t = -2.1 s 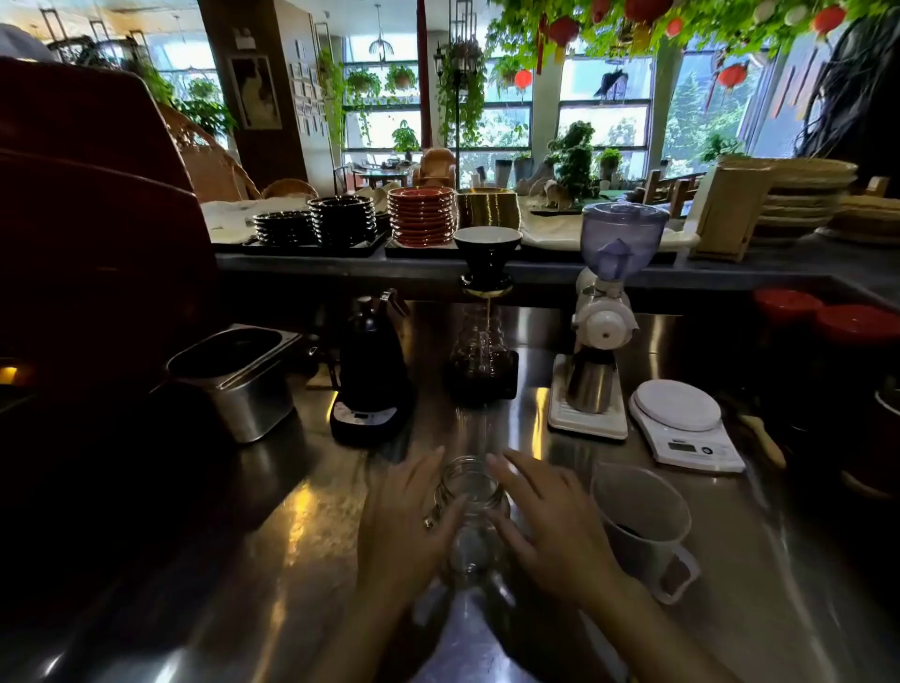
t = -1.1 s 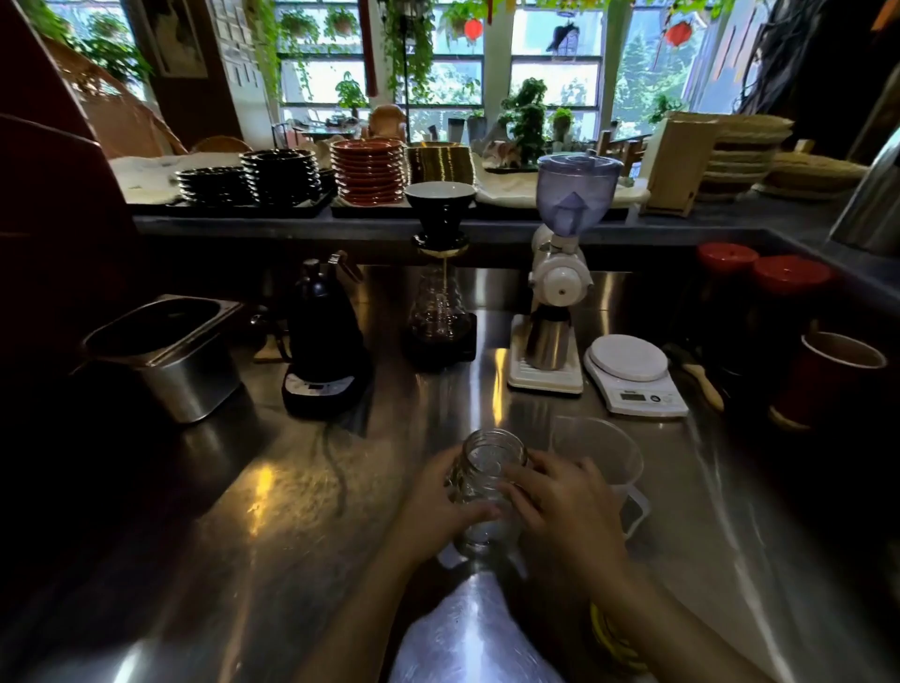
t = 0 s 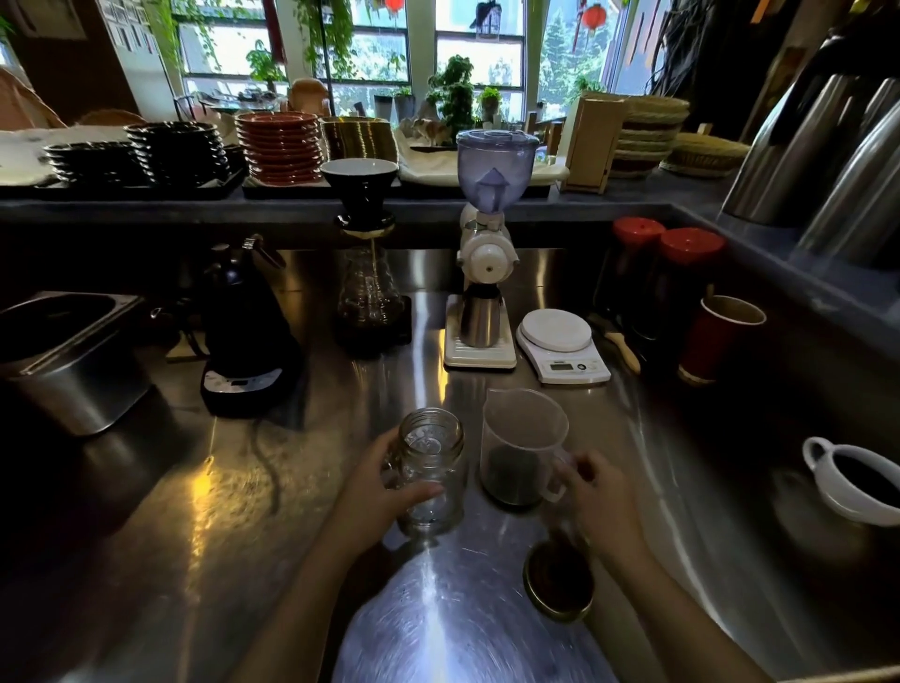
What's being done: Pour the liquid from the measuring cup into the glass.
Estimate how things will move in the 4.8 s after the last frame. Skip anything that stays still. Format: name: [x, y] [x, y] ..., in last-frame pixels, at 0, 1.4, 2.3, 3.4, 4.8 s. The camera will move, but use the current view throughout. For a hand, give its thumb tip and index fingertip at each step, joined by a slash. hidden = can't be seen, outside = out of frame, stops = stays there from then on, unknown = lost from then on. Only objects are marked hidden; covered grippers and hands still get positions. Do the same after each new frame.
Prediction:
clear glass mason jar with handle: [430, 468] [453, 503] [454, 508] [451, 511] [447, 511]
clear plastic measuring cup: [520, 446] [488, 415] [459, 412] [436, 408] [429, 407]
left hand: [442, 494]/[418, 432] [455, 538]/[438, 464] [460, 534]/[434, 460] stops
right hand: [556, 457]/[557, 474] [507, 384]/[505, 372] [452, 405]/[456, 386] [433, 432]/[437, 410] [436, 448]/[446, 425]

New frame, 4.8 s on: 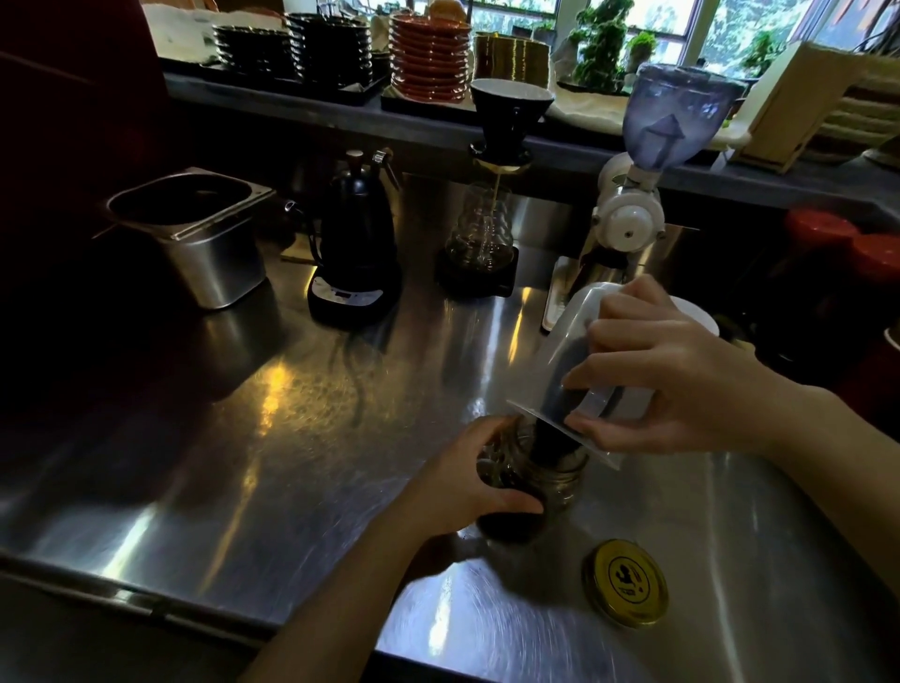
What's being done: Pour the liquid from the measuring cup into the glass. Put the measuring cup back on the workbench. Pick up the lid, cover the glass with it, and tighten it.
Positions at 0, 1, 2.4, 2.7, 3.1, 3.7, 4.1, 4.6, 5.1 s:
clear plastic measuring cup: [579, 369] [593, 371] [645, 436] [654, 453] [656, 463] [674, 447] stops
gold metal jar lid: [627, 582] [627, 582] [627, 582] [627, 582] [627, 582] [630, 582] [631, 592] [632, 480] [555, 452]
left hand: [548, 505]/[532, 422] [547, 502]/[532, 417] [547, 509]/[534, 426] [548, 508]/[536, 425] [537, 510]/[532, 427] [527, 518]/[526, 443] [533, 516]/[522, 439] [532, 519]/[522, 438] [545, 521]/[523, 436]
right hand: [563, 415]/[572, 393] [568, 429]/[581, 403] [703, 414]/[705, 414] [701, 454]/[708, 447] [707, 456]/[701, 456] [614, 582]/[627, 538] [597, 615]/[614, 548] [588, 505]/[609, 434] [525, 480]/[534, 418]

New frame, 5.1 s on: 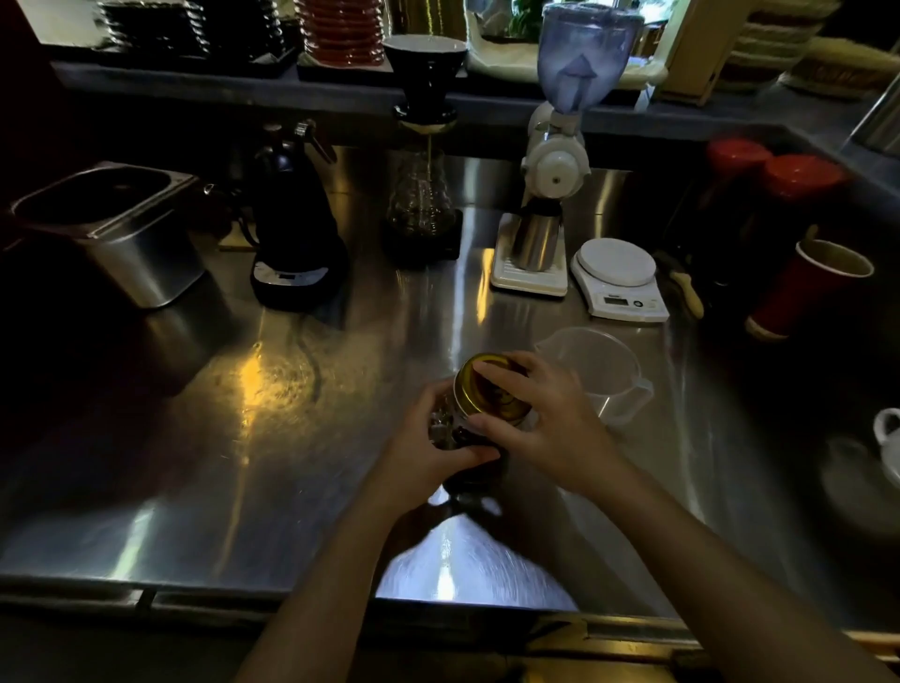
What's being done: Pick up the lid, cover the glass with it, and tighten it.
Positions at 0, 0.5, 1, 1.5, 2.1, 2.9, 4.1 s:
clear glass mason jar with handle: [475, 434] [479, 438] [477, 435] [475, 439] [475, 434] [469, 439] [458, 443]
gold metal jar lid: [492, 389] [487, 389] [482, 393] [481, 392] [484, 392] [477, 396] [468, 404]
right hand: [471, 420]/[475, 364] [484, 429]/[462, 375] [498, 440]/[459, 376] [464, 406]/[484, 363] [481, 430]/[458, 344] [461, 433]/[463, 378] [440, 429]/[465, 382]

